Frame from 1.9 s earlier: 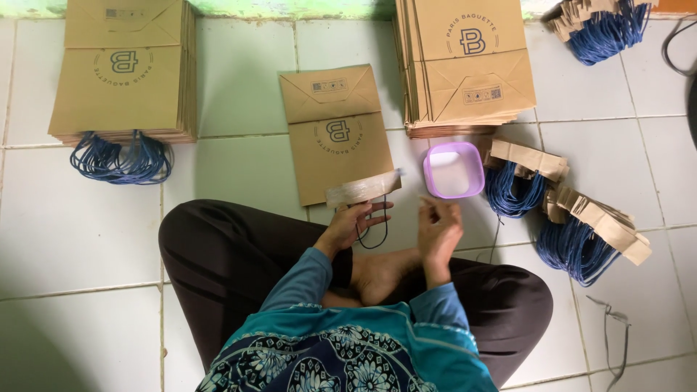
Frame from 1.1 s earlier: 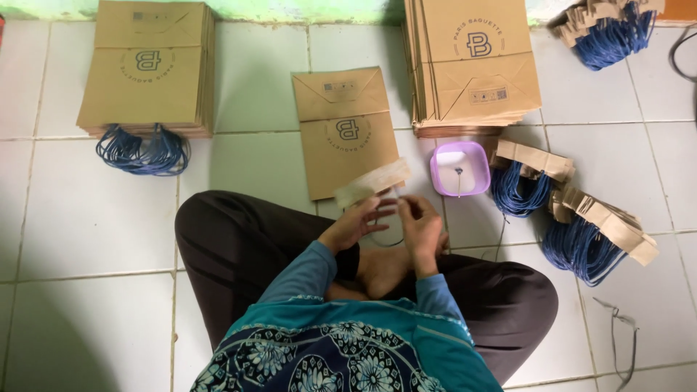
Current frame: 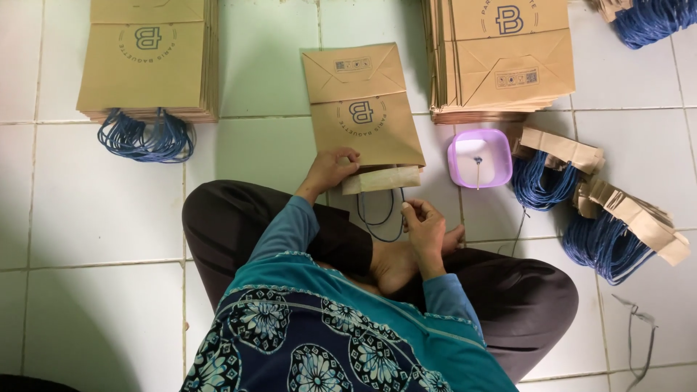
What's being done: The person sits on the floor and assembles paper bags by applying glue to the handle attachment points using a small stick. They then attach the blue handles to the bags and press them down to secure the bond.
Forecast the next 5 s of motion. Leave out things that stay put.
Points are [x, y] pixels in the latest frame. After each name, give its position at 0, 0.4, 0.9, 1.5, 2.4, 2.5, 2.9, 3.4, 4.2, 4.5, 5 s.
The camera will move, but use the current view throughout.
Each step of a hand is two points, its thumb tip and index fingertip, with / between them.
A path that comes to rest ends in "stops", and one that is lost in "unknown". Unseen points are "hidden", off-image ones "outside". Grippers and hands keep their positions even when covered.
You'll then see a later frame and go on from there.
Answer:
brown paper bag: [362, 111] [360, 111] [362, 109] [362, 107] [361, 107] [361, 107] [374, 116] stops
blue cord handle with paper strip: [381, 191] [376, 187] [376, 185] [378, 183] [378, 181] [379, 180] [380, 171] [380, 155] stops
right hand: [404, 206]/[404, 204] [396, 201]/[396, 200] [396, 188]/[396, 185] [398, 185]/[400, 183] [416, 172]/[417, 158] [408, 169]/[404, 154] [406, 167]/[408, 172] [403, 165]/[406, 171] stops

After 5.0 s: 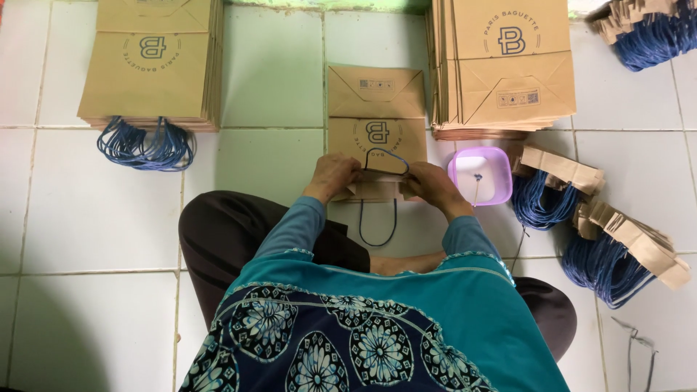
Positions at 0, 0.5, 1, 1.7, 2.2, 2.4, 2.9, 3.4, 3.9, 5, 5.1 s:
blue cord handle with paper strip: [384, 171] [380, 201] [381, 202] [381, 199] [379, 201] [379, 201] [383, 177] [383, 156] [384, 156] [382, 195] [381, 196]
left hand: [355, 174]/[360, 173] [353, 192]/[367, 176] [355, 199]/[366, 177] [356, 184]/[364, 173] [354, 193]/[363, 174] [351, 198]/[364, 174] [355, 188]/[359, 174] [350, 166]/[355, 159] [350, 164]/[353, 166] [358, 186]/[371, 169] [357, 185]/[372, 169]
right hand: [406, 181]/[407, 180] [408, 188]/[394, 179] [404, 186]/[398, 179] [406, 181]/[400, 178] [399, 185]/[393, 175] [400, 190]/[393, 176] [408, 181]/[403, 170] [407, 165]/[407, 161] [408, 166]/[407, 163] [403, 188]/[395, 176] [403, 190]/[394, 174]

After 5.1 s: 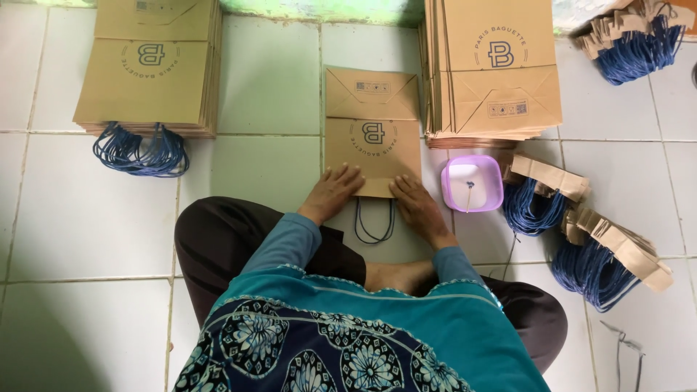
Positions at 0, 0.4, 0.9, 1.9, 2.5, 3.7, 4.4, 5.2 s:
brown paper bag: [372, 133] [372, 133] [371, 134] [372, 137] [372, 134] [368, 145] [370, 168] [372, 167]
blue cord handle with paper strip: [375, 204] [373, 207] [372, 211] [368, 221] stops
left hand: [351, 193]/[365, 178] [354, 198]/[365, 176] [366, 194]/[368, 169] [375, 197]/[378, 174] [374, 198]/[377, 175] [368, 171]/[370, 154] [359, 119]/[350, 97] [360, 127]/[352, 105]
right hand: [395, 199]/[387, 183] [395, 206]/[382, 183] [361, 194]/[369, 171] [373, 198]/[380, 176] [375, 197]/[381, 174] [363, 210]/[368, 184] [367, 123]/[371, 108] [363, 133]/[371, 115]

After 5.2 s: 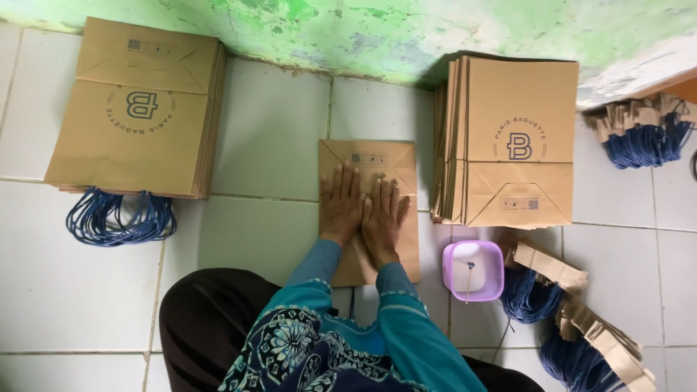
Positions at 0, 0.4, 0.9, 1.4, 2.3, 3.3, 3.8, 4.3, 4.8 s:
brown paper bag: [369, 211] [369, 213] [373, 204] [369, 212] [146, 110] [151, 103] stops
blue cord handle with paper strip: [365, 294] [365, 294] [383, 288] [375, 299] [130, 210] hidden hidden hidden hidden
brown paper bag: [521, 143] [521, 143] [521, 143] [521, 143] [521, 143] [521, 143] [521, 143] [522, 139] [504, 167]
left hand: [365, 194]/[358, 169] [359, 256]/[348, 229] [342, 271]/[325, 245] [327, 274]/[317, 240] [70, 173]/[58, 175] [273, 171]/[268, 157] [476, 195]/[461, 179] [494, 194]/[467, 168] [460, 221]/[438, 197]
right hand: [367, 200]/[377, 181] [364, 232]/[373, 205] [410, 255]/[433, 241] [424, 271]/[432, 251] [183, 200]/[213, 165] [331, 222]/[339, 207] [561, 241]/[569, 240] [571, 221]/[588, 218] [554, 258]/[558, 255]

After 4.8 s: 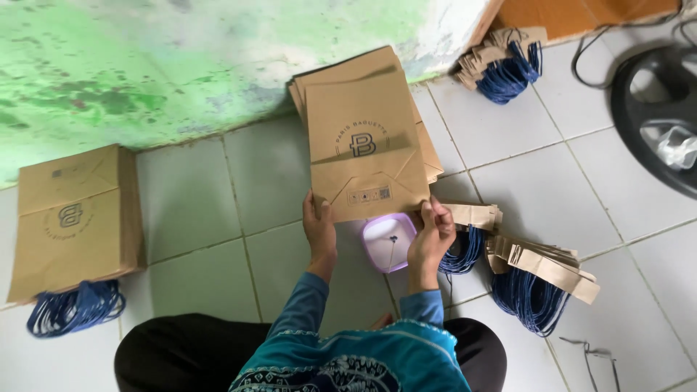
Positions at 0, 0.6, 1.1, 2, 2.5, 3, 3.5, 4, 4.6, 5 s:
brown paper bag: [363, 145] [281, 275] [269, 264] [285, 240] stops
blue cord handle with paper strip: hidden hidden hidden hidden hidden [460, 217] [464, 215] [471, 217] [387, 280] [374, 307]
left hand: [327, 201]/[311, 189] [200, 306]/[197, 280] [132, 318]/[177, 284] [265, 273]/[243, 257] [310, 261]/[308, 241] [441, 240]/[436, 223] [446, 228]/[440, 222] [448, 228]/[446, 223] [365, 285]/[361, 281] [353, 310]/[352, 311]
right hand: [429, 204]/[433, 200] [353, 274]/[327, 266] [317, 292]/[321, 288] [338, 283]/[347, 262] [395, 276]/[401, 265] [463, 251]/[479, 243] [471, 248]/[480, 242] [474, 242]/[480, 240] [397, 300]/[397, 294] [388, 319]/[392, 316]

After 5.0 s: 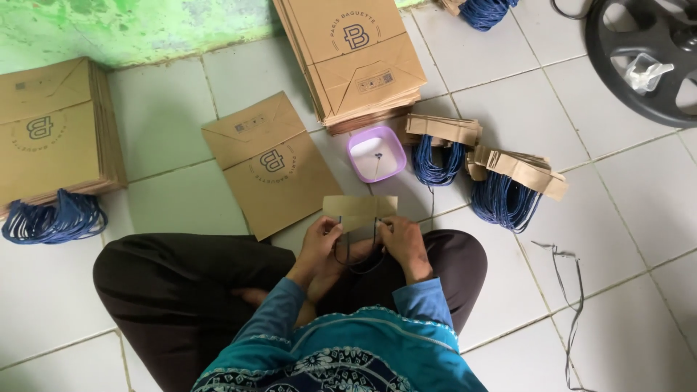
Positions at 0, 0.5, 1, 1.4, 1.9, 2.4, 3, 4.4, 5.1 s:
small glue stick: [377, 166] [377, 166] [377, 166] [377, 166] [377, 166] [381, 166] [370, 181] [324, 210] [336, 193]
blue cord handle with paper strip: [359, 218] [341, 216] [332, 222] [342, 201] [314, 208] [293, 208] [288, 198] [298, 199] [298, 200]
left hand: [340, 223]/[338, 225] [336, 217]/[337, 218] [321, 204]/[331, 190] [300, 205]/[326, 216] [325, 223]/[334, 213] [306, 220]/[308, 209] [292, 217]/[289, 204] [301, 223]/[303, 202] [302, 226]/[305, 203]
right hand: [374, 225]/[377, 225] [371, 206]/[371, 200] [355, 210]/[359, 197] [365, 186]/[364, 190] [360, 181]/[367, 181] [387, 179]/[388, 174] [382, 183]/[382, 182] [340, 213]/[343, 211] [353, 200]/[356, 199]

